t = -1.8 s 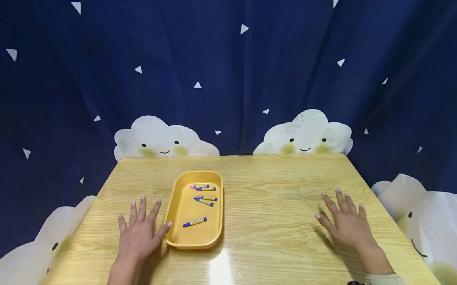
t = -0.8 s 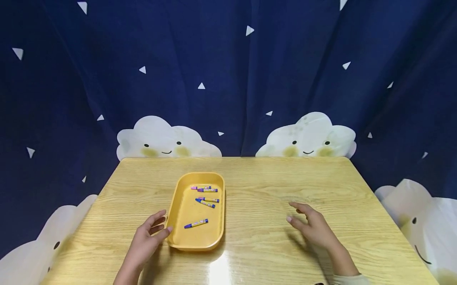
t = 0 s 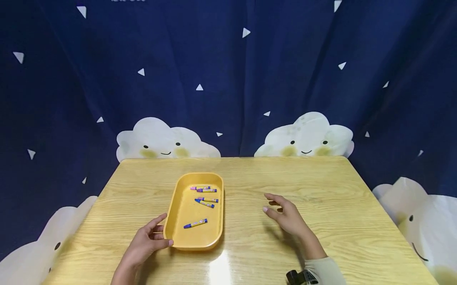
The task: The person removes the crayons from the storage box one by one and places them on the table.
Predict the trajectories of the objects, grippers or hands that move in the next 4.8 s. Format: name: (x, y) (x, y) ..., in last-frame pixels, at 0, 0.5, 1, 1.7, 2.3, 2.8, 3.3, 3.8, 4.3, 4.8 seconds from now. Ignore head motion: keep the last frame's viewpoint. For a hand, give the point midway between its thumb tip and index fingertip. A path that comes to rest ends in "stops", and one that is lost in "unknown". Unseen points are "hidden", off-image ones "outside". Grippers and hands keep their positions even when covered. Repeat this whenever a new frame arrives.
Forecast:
purple-tipped crayon: (206, 191) (206, 191) (206, 191) (206, 191) (204, 191) (202, 191) (199, 192) (200, 192) (199, 190) (194, 187)
right hand: (265, 201) (245, 190) (222, 184) (204, 180) (200, 182) (202, 190) (201, 192) (201, 193) (202, 189) (196, 187)

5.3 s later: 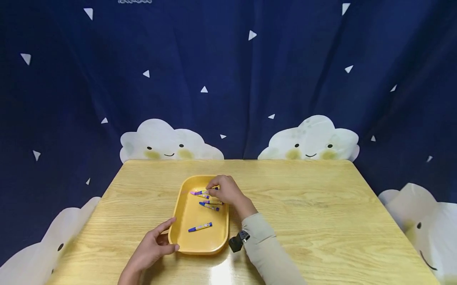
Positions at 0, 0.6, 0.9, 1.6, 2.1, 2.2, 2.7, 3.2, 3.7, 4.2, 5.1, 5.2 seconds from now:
purple-tipped crayon: (206, 191) (229, 188) (239, 188) (253, 190) stops
right hand: (209, 190) (231, 187) (240, 187) (254, 190) (256, 189) (256, 189) (255, 190) (253, 181) (236, 176) (218, 178) (200, 187) (200, 188)

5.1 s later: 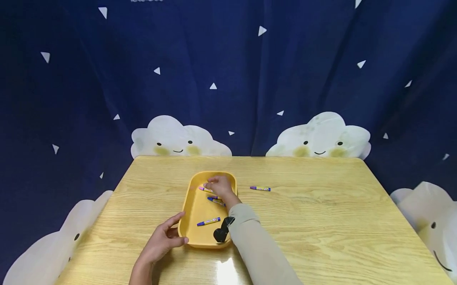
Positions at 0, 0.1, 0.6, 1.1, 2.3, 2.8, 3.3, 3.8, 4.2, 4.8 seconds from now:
pink-tipped crayon: (208, 190) (208, 190) (208, 190) (208, 190) (206, 190) (209, 188) (219, 190) (236, 190) (248, 191) (262, 193)
right hand: (208, 183) (209, 184) (209, 187) (210, 191) (207, 190) (212, 189) (222, 190) (238, 190) (250, 191) (264, 194)

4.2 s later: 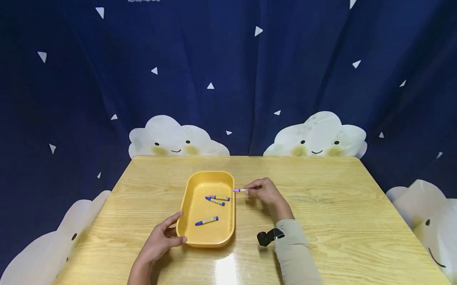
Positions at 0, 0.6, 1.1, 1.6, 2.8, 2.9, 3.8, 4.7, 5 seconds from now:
pink-tipped crayon: (245, 190) (259, 192) (262, 195) stops
right hand: (247, 191) (261, 193) (265, 194) (267, 195) (253, 184) (250, 184) (217, 182) (209, 195) (209, 197)

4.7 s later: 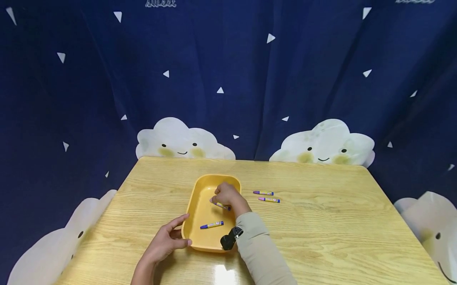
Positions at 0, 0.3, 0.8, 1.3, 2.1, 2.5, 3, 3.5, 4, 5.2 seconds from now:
mauve-tipped crayon: hidden hidden (219, 197) (220, 195) (215, 195) (215, 196) (212, 191) (215, 193) (224, 195) (266, 202)
right hand: (215, 198) (215, 200) (216, 197) (219, 192) (217, 195) (218, 196) (215, 191) (218, 194) (228, 195) (268, 202)

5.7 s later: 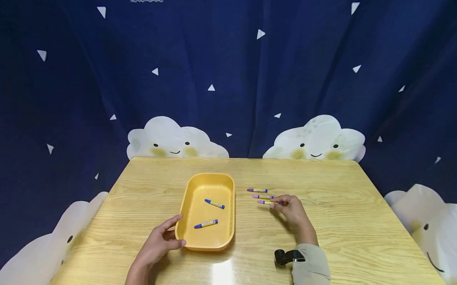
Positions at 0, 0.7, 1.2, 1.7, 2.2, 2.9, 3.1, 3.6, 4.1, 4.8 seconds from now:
right hand: (273, 203) (274, 205) (274, 205) (268, 200) (248, 188) (215, 191) (209, 194) (207, 199) (205, 197) (208, 196)

